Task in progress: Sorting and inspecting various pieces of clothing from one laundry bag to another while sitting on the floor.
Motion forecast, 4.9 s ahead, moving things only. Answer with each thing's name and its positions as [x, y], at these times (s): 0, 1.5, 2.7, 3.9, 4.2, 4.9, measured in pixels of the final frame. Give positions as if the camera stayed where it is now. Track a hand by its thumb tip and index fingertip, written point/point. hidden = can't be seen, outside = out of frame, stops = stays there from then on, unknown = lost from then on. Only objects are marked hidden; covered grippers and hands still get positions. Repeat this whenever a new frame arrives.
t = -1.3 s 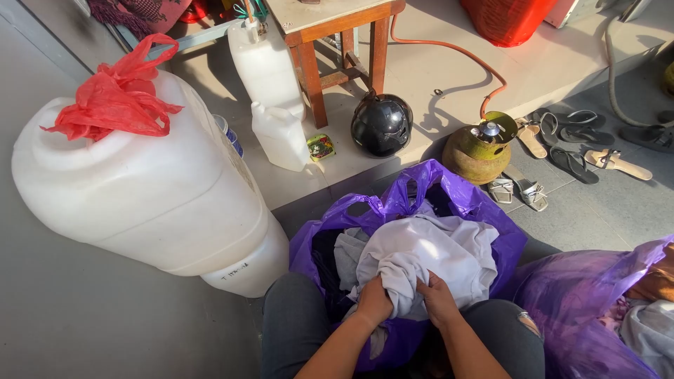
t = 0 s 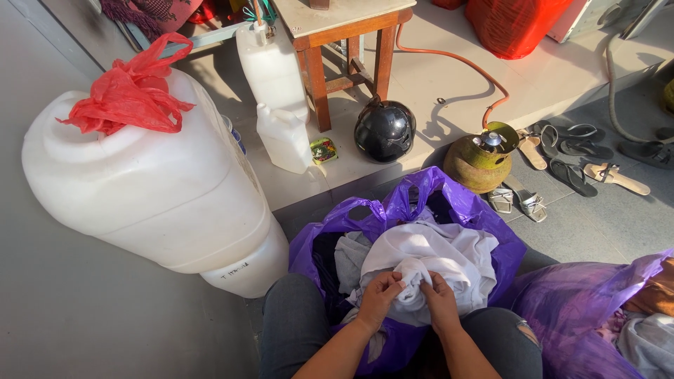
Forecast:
left hand: [401, 285]/[395, 294] [398, 282]/[395, 277] [377, 276]/[366, 275] [387, 283]/[381, 270] [388, 272]/[393, 277] [392, 274]/[405, 286]
right hand: [422, 284]/[419, 272] [427, 278]/[419, 275] [452, 272]/[451, 277] [392, 296]/[395, 286] [406, 284]/[402, 283] [409, 284]/[405, 284]

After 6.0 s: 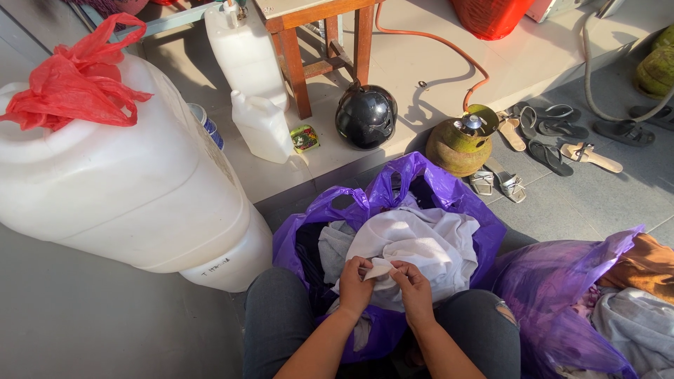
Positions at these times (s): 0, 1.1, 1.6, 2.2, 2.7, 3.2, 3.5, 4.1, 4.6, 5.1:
white sweatshirt: [413, 252] [411, 249] [395, 245] [391, 243] [386, 241] [383, 238] [382, 248] [385, 250] stops
left hand: [374, 278]/[370, 269] [363, 253]/[373, 253] [329, 234]/[313, 231] [320, 241]/[318, 236] [304, 239]/[298, 236] [387, 276]/[390, 262] [393, 298]/[400, 296] [379, 274]/[377, 271] [353, 244]/[355, 243] [343, 235]/[345, 234]
right hand: [395, 273]/[396, 282] [404, 260]/[436, 250] [432, 251]/[436, 254] [388, 264]/[402, 251] [407, 270]/[415, 263] [395, 266]/[403, 255] [422, 260]/[445, 257] [456, 261]/[465, 261] [404, 285]/[405, 282] [457, 251]/[458, 255]

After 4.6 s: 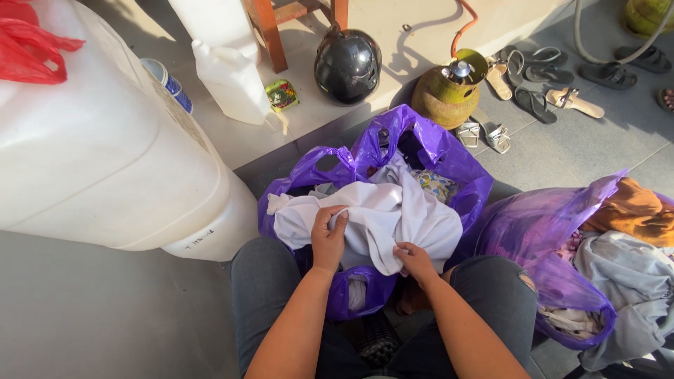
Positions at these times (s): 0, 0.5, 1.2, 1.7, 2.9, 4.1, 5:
white sweatshirt: [374, 218] [378, 219] [408, 152] [381, 219] [420, 242] [457, 118] [418, 108]
left hand: [345, 210]/[347, 209] [335, 202]/[336, 201] [273, 67]/[282, 59] [363, 202]/[373, 182] [339, 240]/[358, 231] [339, 67]/[334, 66] [460, 1]/outside
right hand: [395, 248]/[396, 245] [446, 213]/[447, 216] [598, 73]/[597, 83] [426, 175]/[437, 174] [481, 191]/[486, 183] [638, 39]/[627, 57] [430, 190]/[446, 165]

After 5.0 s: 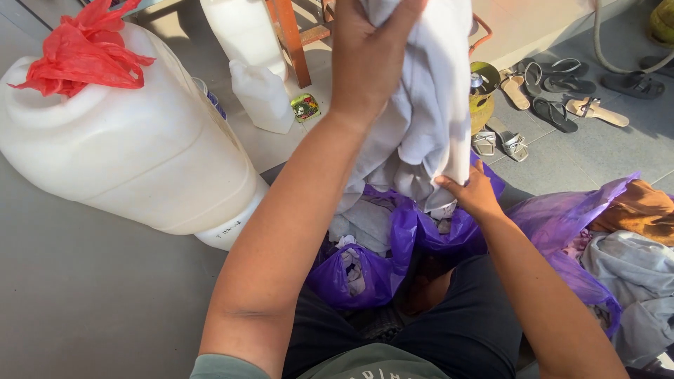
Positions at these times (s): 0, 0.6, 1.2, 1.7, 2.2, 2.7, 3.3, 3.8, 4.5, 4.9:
white sweatshirt: [416, 105] [495, 98] [479, 111] [415, 155] [360, 188] [365, 177] [362, 209] [366, 241] [364, 234] [361, 238]
purple plastic bag: [360, 253] [360, 253] [360, 253] [360, 253] [360, 253] [360, 253] [343, 220] [342, 215] [353, 214] [358, 219]
left hand: [427, 13]/outside [495, 69]/[494, 20] [446, 33]/[482, 38] [300, 157]/[258, 155] [368, 214]/[331, 166] [332, 185]/[336, 177] [368, 287]/[377, 274] [367, 270]/[374, 260] [362, 245]/[347, 213] [330, 190]/[325, 181]
right hand: [436, 184]/[452, 162] [427, 187]/[463, 115] [377, 212]/[388, 173] [412, 200]/[417, 161] [376, 179]/[391, 136] [374, 218]/[390, 186] [381, 249]/[389, 226] [407, 244]/[397, 234] [376, 257]/[385, 211] [384, 246]/[384, 224]

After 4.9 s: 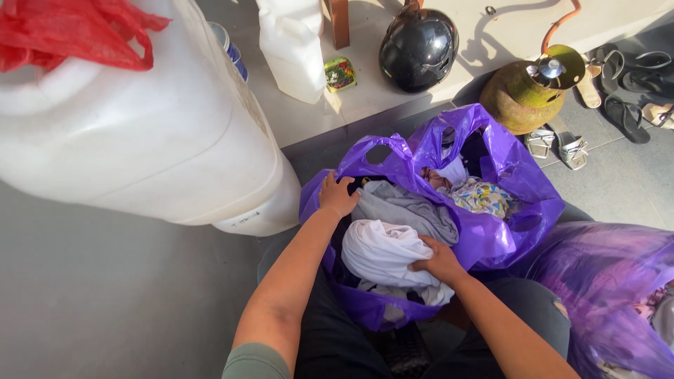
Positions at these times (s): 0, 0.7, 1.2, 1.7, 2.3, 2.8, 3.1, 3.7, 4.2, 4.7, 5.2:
white sweatshirt: [384, 253] [372, 235] [354, 194] [349, 217] hidden hidden hidden hidden [329, 170] stops
purple plastic bag: [384, 232] [375, 224] [377, 218] [367, 198] [364, 180] [373, 185] [368, 175] [367, 200] [363, 220] stops
left hand: [357, 193]/[351, 181] [326, 152]/[330, 150] [336, 158]/[340, 157] [346, 149]/[346, 159] [348, 140]/[345, 149] [346, 138]/[347, 145] [349, 134]/[350, 142] [345, 133]/[339, 143] [337, 133]/[331, 148] [369, 133]/[356, 142] [412, 203]/[413, 186]
right hand: [410, 268]/[412, 241] [392, 218]/[385, 222] [367, 166]/[393, 173] [338, 191]/[344, 170] [332, 187]/[338, 167] [339, 189]/[346, 171] [336, 193]/[342, 178] [362, 198]/[369, 181] [412, 210]/[421, 176] [428, 197]/[424, 196] [416, 189]/[419, 177]

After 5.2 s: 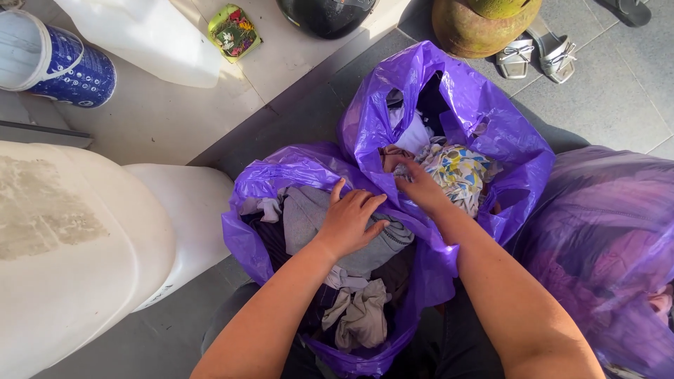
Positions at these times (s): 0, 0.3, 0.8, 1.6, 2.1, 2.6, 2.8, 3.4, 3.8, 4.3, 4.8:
black fringed garment: [432, 103] [432, 103] [443, 103] [428, 123] outside outside outside outside outside outside outside
left hand: [386, 220]/[384, 195] [383, 218]/[379, 189] [386, 215]/[389, 200] [383, 212]/[386, 206] [388, 199]/[406, 210] outside/[412, 359] [368, 274]/[363, 270] [353, 295]/[355, 271] [332, 294]/[348, 275] [341, 271]/[338, 246] [360, 254]/[361, 243]
right hand: [392, 182]/[394, 160] [407, 156]/[406, 146] [444, 118]/[442, 107] [443, 153]/[446, 150] outside [434, 242]/[413, 247] [408, 268]/[404, 253] [429, 293]/[429, 282] outside/[428, 296] [486, 309]/[488, 285] [565, 264]/[545, 240]

